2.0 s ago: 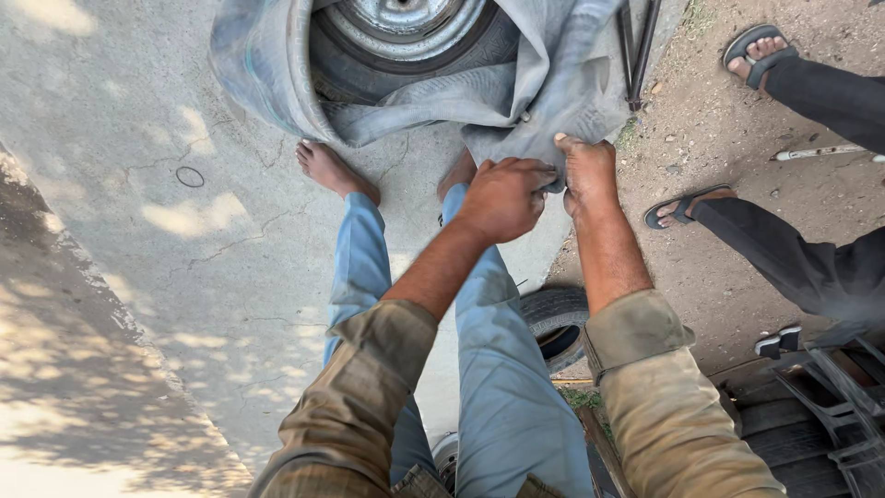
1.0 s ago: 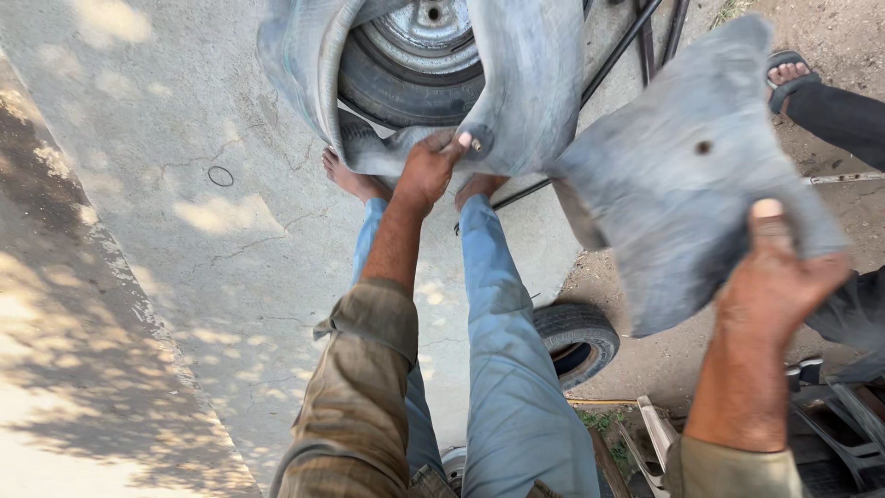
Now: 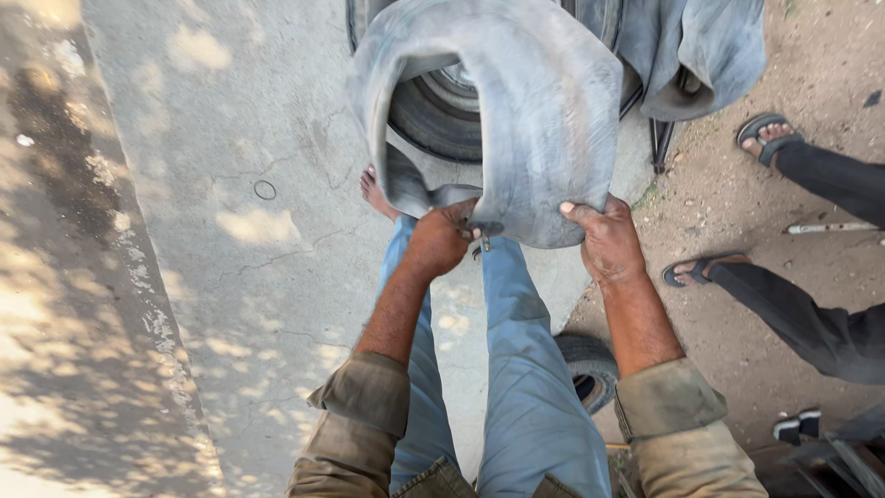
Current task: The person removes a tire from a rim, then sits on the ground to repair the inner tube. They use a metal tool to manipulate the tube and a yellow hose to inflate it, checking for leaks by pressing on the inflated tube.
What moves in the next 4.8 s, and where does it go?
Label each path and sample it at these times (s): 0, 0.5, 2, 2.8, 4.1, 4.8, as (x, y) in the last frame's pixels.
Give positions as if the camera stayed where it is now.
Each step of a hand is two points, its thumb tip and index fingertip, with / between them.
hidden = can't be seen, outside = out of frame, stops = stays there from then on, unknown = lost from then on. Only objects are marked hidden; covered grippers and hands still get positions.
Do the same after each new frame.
grey rubber inner tube: (484, 118) (652, 62) (469, 86) (469, 86) (492, 320) outside
left hand: (480, 232)/(477, 201) (548, 195)/(555, 166) (385, 183)/(371, 178) (442, 179)/(421, 128) (419, 338)/(425, 307) (381, 412)/(389, 397)
right hand: (567, 207)/(564, 182) (701, 185)/(699, 182) (561, 122)/(567, 134) (535, 152)/(533, 158) (505, 321)/(495, 320) outside

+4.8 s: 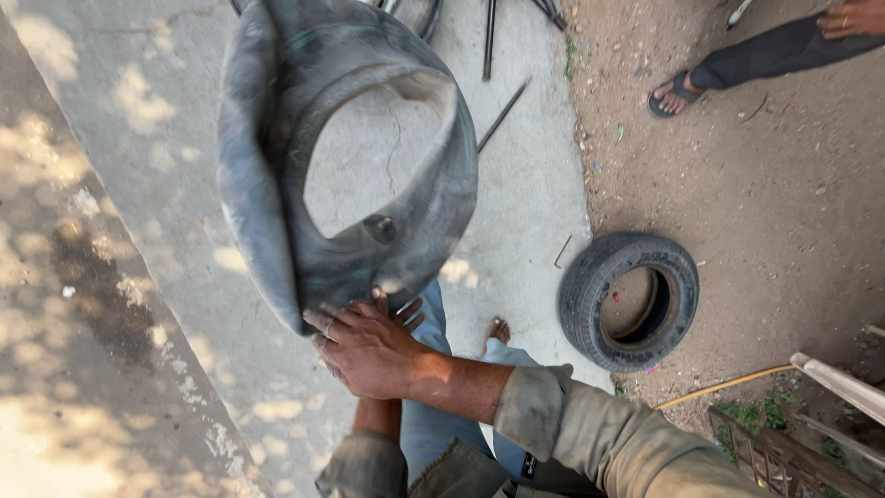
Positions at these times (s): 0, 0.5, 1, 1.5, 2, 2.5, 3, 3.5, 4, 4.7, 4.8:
grey rubber inner tube: (348, 166) (464, 319) (464, 319) (464, 319) (464, 319) (464, 319) (364, 213) (380, 211) (413, 229) (406, 233) (406, 233)
thin L-shaped metal valve tool: (563, 250) (563, 250) (563, 250) (563, 250) (564, 244) (536, 253) (481, 235) (452, 243) (448, 247) stops
left hand: (398, 309)/(406, 303) (469, 384)/(461, 382) (418, 368)/(403, 366) (428, 283)/(403, 257) (457, 264)/(408, 234) (455, 263)/(408, 232) (416, 245)/(396, 228) (410, 246)/(387, 227) (446, 252)/(429, 236) (439, 254)/(424, 242) (438, 253)/(424, 241)
right hand: (326, 362)/(325, 335) (586, 393)/(590, 383) (537, 394)/(539, 393) (555, 300)/(556, 299) (566, 244)/(569, 247) (532, 254)/(537, 256) (478, 240)/(481, 239) (449, 246)/(447, 243) (442, 248)/(442, 246) stops

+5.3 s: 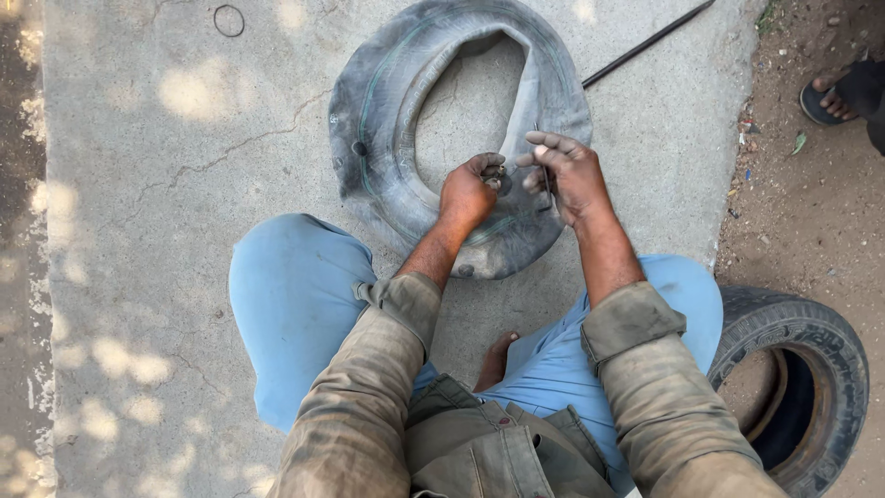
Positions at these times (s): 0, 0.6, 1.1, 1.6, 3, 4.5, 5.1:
thin L-shaped metal valve tool: (545, 173) (542, 137) (534, 143) (534, 147) (536, 154) (528, 139) (526, 147)
left hand: (497, 184)/(500, 159) (498, 186)/(500, 169) (498, 186)/(499, 169) (496, 186)/(503, 170) (507, 181)/(503, 177) (507, 171)/(501, 170) (504, 180)/(498, 179)
right hand: (539, 152)/(532, 133) (526, 145)/(523, 140) (518, 152)/(520, 148) (516, 155)/(521, 157) (525, 148)/(521, 136) stops

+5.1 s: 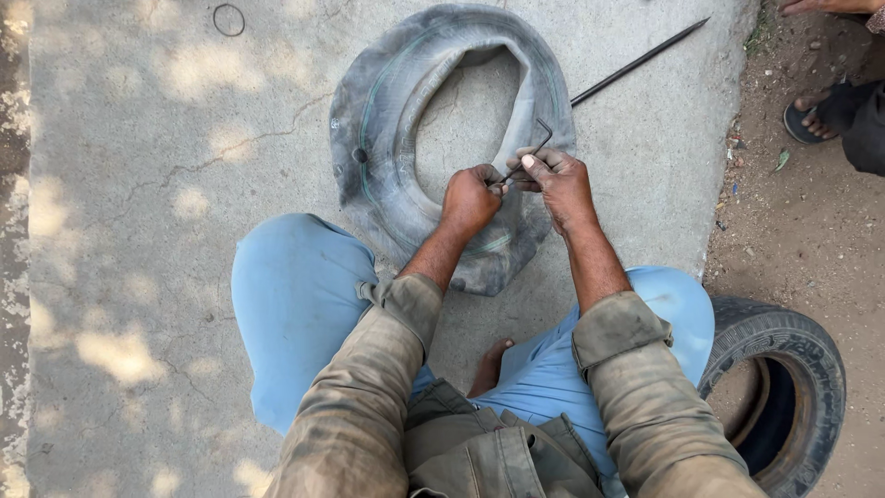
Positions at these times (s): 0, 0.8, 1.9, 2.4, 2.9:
thin L-shaped metal valve tool: (528, 156) (534, 178) (560, 219) stops
left hand: (505, 188)/(498, 187) (499, 196)/(498, 194) (510, 182)/(496, 171) (512, 265)/(499, 232) (542, 373)/(520, 350)
right hand: (526, 157)/(520, 152) (560, 143)/(547, 165) (600, 200)/(598, 190) (582, 245)/(587, 226) (544, 368)/(548, 344)

